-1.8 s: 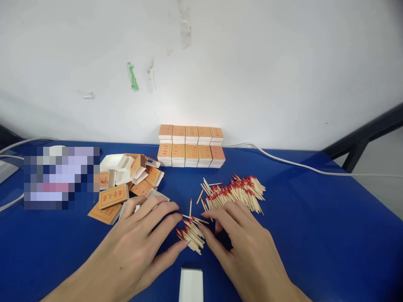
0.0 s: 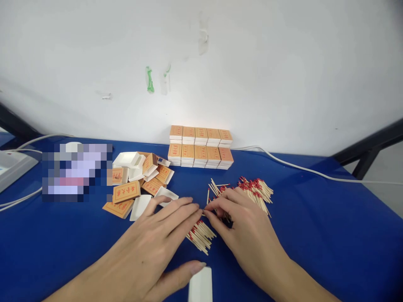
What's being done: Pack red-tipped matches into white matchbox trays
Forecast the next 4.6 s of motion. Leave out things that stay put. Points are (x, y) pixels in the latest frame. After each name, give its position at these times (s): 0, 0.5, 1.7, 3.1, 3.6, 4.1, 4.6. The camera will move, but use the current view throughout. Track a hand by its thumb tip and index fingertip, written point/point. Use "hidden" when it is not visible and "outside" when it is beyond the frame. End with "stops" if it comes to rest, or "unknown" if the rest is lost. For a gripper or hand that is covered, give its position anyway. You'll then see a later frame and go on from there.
red-tipped match: (208, 196) (208, 196) (208, 196) (208, 196) (208, 198) (207, 213) (212, 222)
left hand: (197, 256)/(204, 215) (189, 237)/(199, 211) (188, 239)/(200, 205) (192, 242)/(202, 212) (189, 239)/(198, 216) (189, 237)/(198, 216) (186, 233)/(198, 215)
right hand: (209, 209)/(208, 215) (215, 222)/(218, 228) (214, 221)/(215, 229) (218, 208)/(207, 195) (216, 201)/(213, 199) (216, 214)/(218, 221) (228, 208)/(222, 211)

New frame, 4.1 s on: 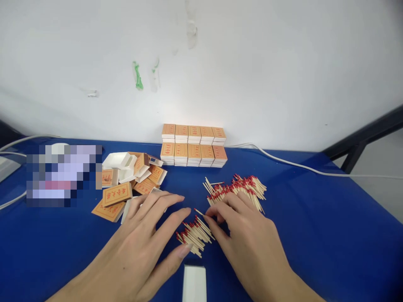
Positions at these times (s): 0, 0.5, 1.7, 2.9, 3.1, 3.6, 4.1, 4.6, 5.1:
red-tipped match: (200, 213) (205, 222) hidden hidden hidden hidden hidden hidden hidden
red-tipped match: hidden hidden (206, 209) (199, 209) (194, 219) (203, 222) hidden hidden hidden
left hand: (181, 239)/(191, 217) (179, 235)/(191, 215) (180, 237)/(191, 217) (184, 237)/(193, 210) (178, 233)/(193, 215) (185, 248)/(204, 226) (177, 233)/(197, 216) stops
right hand: (210, 214)/(211, 220) (221, 207)/(215, 210) (217, 208)/(214, 216) (212, 213)/(203, 217) (206, 215)/(201, 220) (201, 226)/(204, 215) (208, 216)/(204, 217) (217, 205)/(213, 208) (212, 216)/(211, 226)

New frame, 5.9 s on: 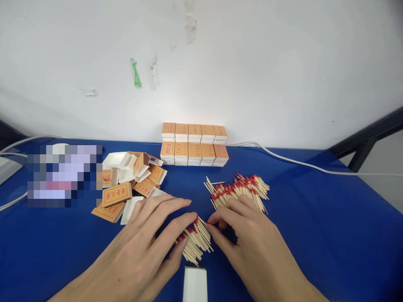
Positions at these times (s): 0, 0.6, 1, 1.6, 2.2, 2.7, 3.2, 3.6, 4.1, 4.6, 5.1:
right hand: (213, 222)/(213, 230) (216, 213)/(213, 223) (220, 205)/(216, 214) (214, 211)/(211, 220) (218, 213)/(207, 219) (215, 214)/(198, 227) (209, 210)/(205, 214) (209, 212)/(208, 221) (222, 237)/(222, 241) (215, 216)/(214, 222) (229, 201)/(227, 213)

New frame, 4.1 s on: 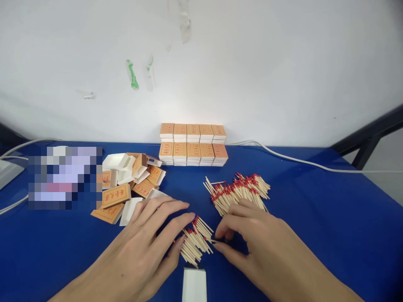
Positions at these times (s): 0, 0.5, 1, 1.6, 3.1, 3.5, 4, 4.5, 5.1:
left hand: (175, 234)/(196, 220) (175, 233)/(195, 219) (175, 233)/(195, 218) (177, 233)/(194, 219) (174, 235)/(195, 219) (176, 236)/(195, 221) (177, 235)/(195, 223) (176, 235)/(194, 225) (178, 235)/(192, 228)
right hand: (222, 237)/(221, 242) (214, 217)/(213, 222) (228, 201)/(226, 213) (209, 223)/(210, 232) (225, 203)/(222, 212) (224, 204)/(223, 214) (225, 205)/(223, 216) (209, 216)/(212, 227) (208, 220)/(210, 231)

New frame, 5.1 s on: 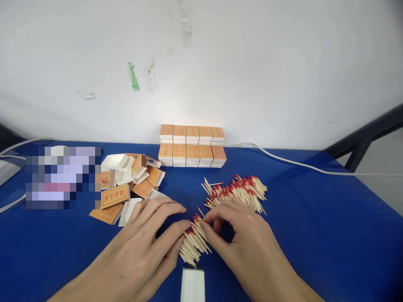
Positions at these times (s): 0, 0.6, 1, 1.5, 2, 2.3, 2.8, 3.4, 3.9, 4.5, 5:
left hand: (177, 235)/(191, 228) (177, 237)/(189, 232) (177, 236)/(191, 232) (176, 236)/(193, 232) (175, 237)/(191, 232) (175, 238)/(192, 232) (173, 234)/(184, 235) (177, 238)/(188, 238) (177, 238)/(187, 237) (177, 236)/(189, 232) (172, 229)/(180, 229)
right hand: (206, 221)/(208, 232) (213, 214)/(210, 217) (218, 210)/(216, 215) (219, 207)/(217, 213) (219, 204)/(208, 203) (213, 212)/(199, 207) (209, 215)/(203, 218) (219, 210)/(215, 216) (214, 214)/(214, 220) (221, 207)/(217, 213) (220, 209)/(217, 218)

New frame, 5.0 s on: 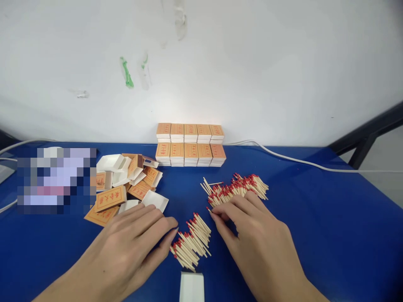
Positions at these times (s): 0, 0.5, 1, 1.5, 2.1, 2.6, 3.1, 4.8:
white matchbox tray: (192, 288) (192, 288) (192, 288) (192, 288) (192, 288) (191, 292) (186, 277) (187, 262)
small bunch of red-tipped matches: (192, 242) (192, 242) (192, 245) (194, 246) (197, 236) (199, 236) (199, 233) hidden
left hand: (170, 232)/(178, 232) (179, 260)/(179, 244) (182, 250)/(182, 247) (174, 245)/(189, 251) (174, 247)/(167, 258) (179, 271)/(169, 294) (173, 291)/(165, 261) (183, 274)/(184, 259)
right hand: (220, 210)/(217, 219) (208, 217)/(207, 228) (205, 222)/(202, 230) (207, 226)/(202, 233) (199, 241)/(198, 230) (201, 241)/(198, 228) (201, 234)/(199, 234) unknown

